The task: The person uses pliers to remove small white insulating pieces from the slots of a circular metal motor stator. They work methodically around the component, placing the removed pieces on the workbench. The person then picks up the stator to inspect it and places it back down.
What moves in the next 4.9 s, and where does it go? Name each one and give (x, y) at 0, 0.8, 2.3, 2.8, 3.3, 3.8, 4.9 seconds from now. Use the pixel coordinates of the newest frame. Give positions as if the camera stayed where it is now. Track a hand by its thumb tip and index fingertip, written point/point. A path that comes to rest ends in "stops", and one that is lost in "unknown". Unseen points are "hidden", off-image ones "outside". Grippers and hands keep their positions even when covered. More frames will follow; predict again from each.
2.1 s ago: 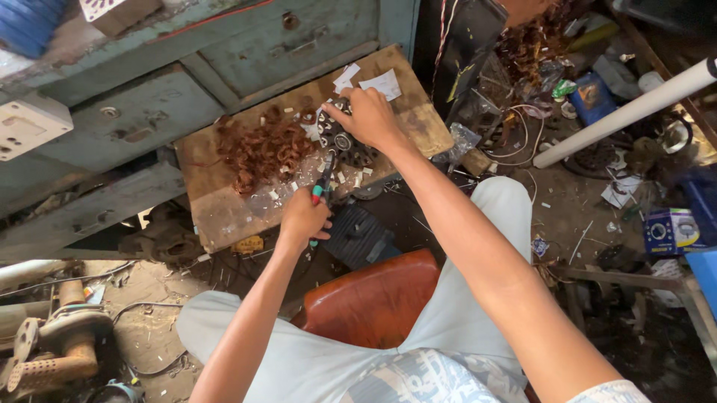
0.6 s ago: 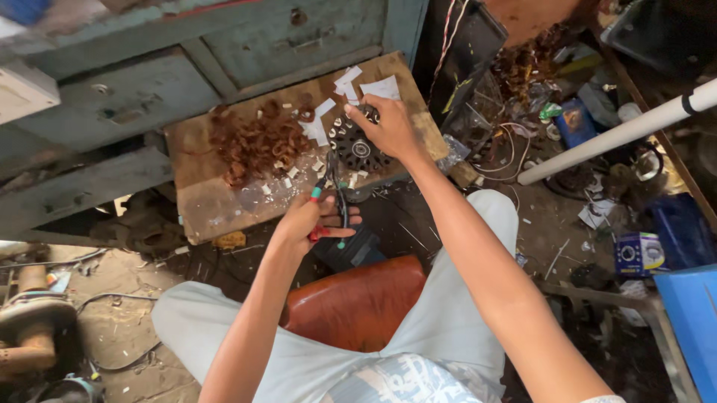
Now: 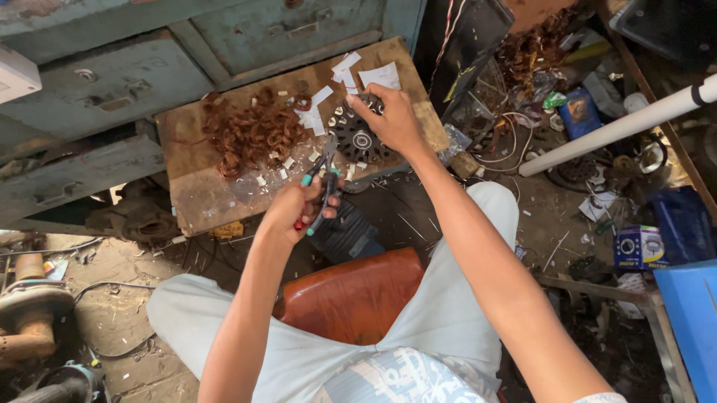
pliers with red and black handles: (320, 182) (302, 210) (314, 169) (345, 191) (343, 180) (318, 160) (311, 156)
round slotted metal motor stator: (362, 134) (355, 136) (378, 141) (371, 152) (386, 139) (376, 141) (374, 142)
left hand: (321, 177)/(336, 179) (310, 213)/(315, 212) (313, 182)/(332, 148) (343, 200)/(329, 175) (344, 215)/(341, 158) (312, 179)/(334, 137) (320, 190)/(335, 135)
right hand: (350, 101)/(362, 102) (336, 102)/(347, 88) (358, 95)/(364, 105) (355, 94)/(368, 109) (366, 84)/(373, 96) (348, 102)/(354, 105) (361, 102)/(365, 104)

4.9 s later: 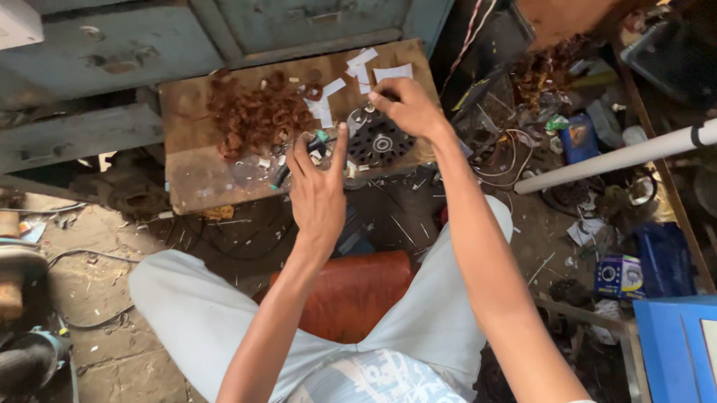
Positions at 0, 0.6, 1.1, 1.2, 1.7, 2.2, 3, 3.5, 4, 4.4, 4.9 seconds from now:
pliers with red and black handles: (317, 146) (321, 149) (338, 198) (323, 173) (310, 141) (324, 172) (294, 135) (292, 122) (286, 131) (318, 214) (300, 144)
round slotted metal motor stator: (381, 139) (368, 139) (375, 141) (371, 139) (358, 139) (353, 141) (344, 138) (343, 136) (339, 136) (345, 140) (342, 142)
left hand: (321, 181)/(344, 127) (316, 173)/(327, 123) (331, 221)/(326, 163) (328, 211)/(331, 148) (304, 166)/(326, 119) (333, 166)/(340, 152) (289, 169)/(316, 122) (286, 158)/(317, 114) (284, 154)/(303, 109) (327, 202)/(328, 207) (300, 181)/(320, 126)
right hand: (373, 97)/(376, 100) (357, 93)/(362, 96) (359, 95)/(367, 94) (364, 95)/(365, 98) (358, 102)/(355, 97) (350, 101)/(352, 98) (348, 93)/(351, 100) (344, 91)/(348, 99) (343, 92)/(347, 93) (344, 96)/(351, 95) (353, 106)/(350, 105)

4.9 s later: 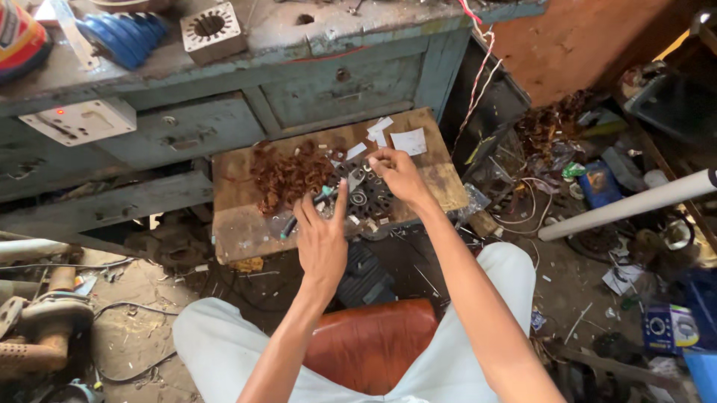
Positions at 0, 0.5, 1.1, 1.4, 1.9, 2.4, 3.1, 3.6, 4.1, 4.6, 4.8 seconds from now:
pliers with red and black handles: (327, 197) (332, 189) (325, 223) (334, 184) (337, 183) (340, 208) (322, 195) (317, 158) (312, 180) (310, 243) (330, 220)
round slotted metal motor stator: (362, 194) (360, 192) (360, 190) (361, 190) (361, 183) (361, 188) (354, 190) (351, 187) (348, 189) (344, 188) (341, 185)
left hand: (326, 228)/(343, 181) (323, 207)/(345, 170) (315, 248)/(316, 193) (324, 213)/(352, 173) (328, 203)/(348, 164) (350, 219)/(345, 189) (320, 224)/(342, 178) (313, 186)/(344, 157) (302, 185)/(317, 152) (325, 253)/(323, 232) (339, 232)/(337, 211)
right hand: (371, 163)/(368, 162) (369, 160)/(364, 162) (380, 176)/(378, 165) (381, 183)/(378, 168) (377, 179)/(374, 164) (378, 181)/(377, 165) (376, 181)/(372, 161) (373, 176)/(368, 159) (370, 177)/(366, 160) (366, 180)/(367, 164) (363, 177)/(366, 162)

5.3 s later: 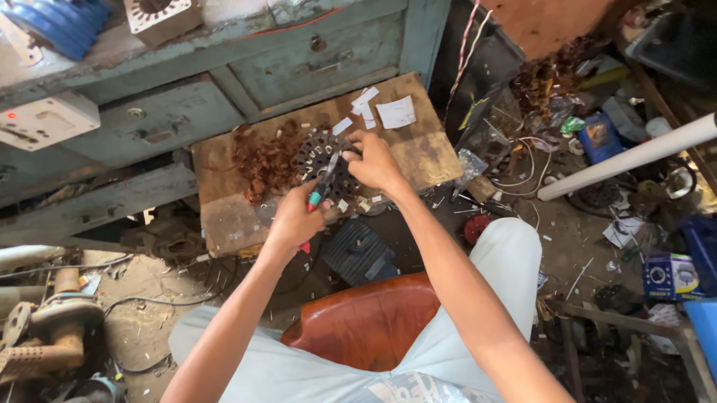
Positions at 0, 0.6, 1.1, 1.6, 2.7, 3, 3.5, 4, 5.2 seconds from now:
pliers with red and black handles: (318, 193) (293, 217) (273, 209) (264, 209) (267, 222) stops
left hand: (327, 204)/(325, 180) (299, 228)/(294, 203) (303, 221)/(275, 188) (291, 211)/(271, 190) (331, 158)/(325, 155) (318, 171)/(312, 167) (334, 180)/(329, 155) (329, 175)/(322, 151) (322, 167)/(297, 148)
right hand: (349, 155)/(348, 142) (344, 155)/(345, 143) (344, 151)/(343, 145) (342, 150)/(342, 146) (343, 152)/(340, 150) (343, 150)/(338, 143) (349, 138)/(339, 140) (351, 139)/(347, 142) (317, 137)/(323, 132)

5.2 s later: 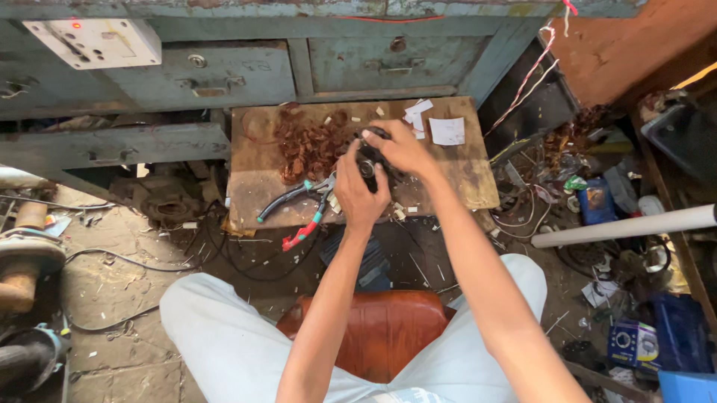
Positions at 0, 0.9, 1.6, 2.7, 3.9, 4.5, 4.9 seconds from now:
left hand: (376, 165)/(358, 140) (380, 166)/(363, 148) (388, 169)/(366, 158) (391, 178)/(393, 164) (405, 190)/(405, 179) (403, 186)/(399, 170) (400, 186)/(387, 166)
right hand: (368, 134)/(371, 130) (390, 147)/(379, 135) (401, 125)/(401, 120) (404, 160)/(400, 151) (411, 166)/(415, 150) (398, 159)/(398, 154) (421, 156)/(420, 131)

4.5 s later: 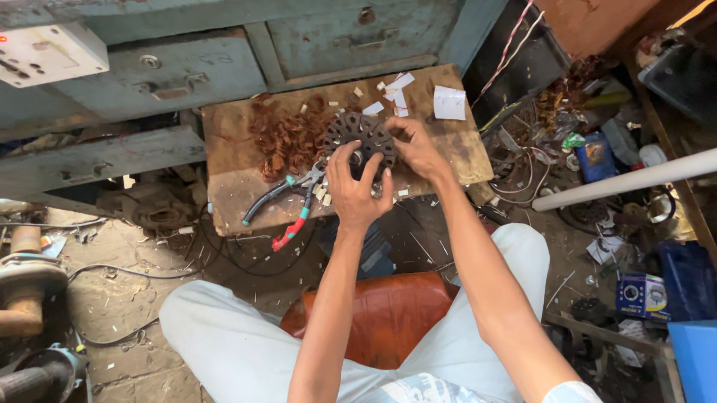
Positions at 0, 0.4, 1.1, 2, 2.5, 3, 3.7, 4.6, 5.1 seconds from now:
left hand: (386, 169)/(379, 153) (382, 169)/(366, 150) (379, 171)/(370, 159) (375, 158)/(368, 153) (370, 168)/(365, 153) (371, 169)/(365, 151) (373, 170)/(366, 152) (362, 170)/(333, 142) (353, 169)/(324, 144)
right hand: (381, 140)/(380, 135) (403, 134)/(399, 108) (392, 143)/(387, 129) (395, 160)/(392, 160) (420, 149)/(413, 131) (395, 147)/(388, 138) (392, 164)/(381, 162) (401, 155)/(395, 146) (360, 111)/(366, 99)

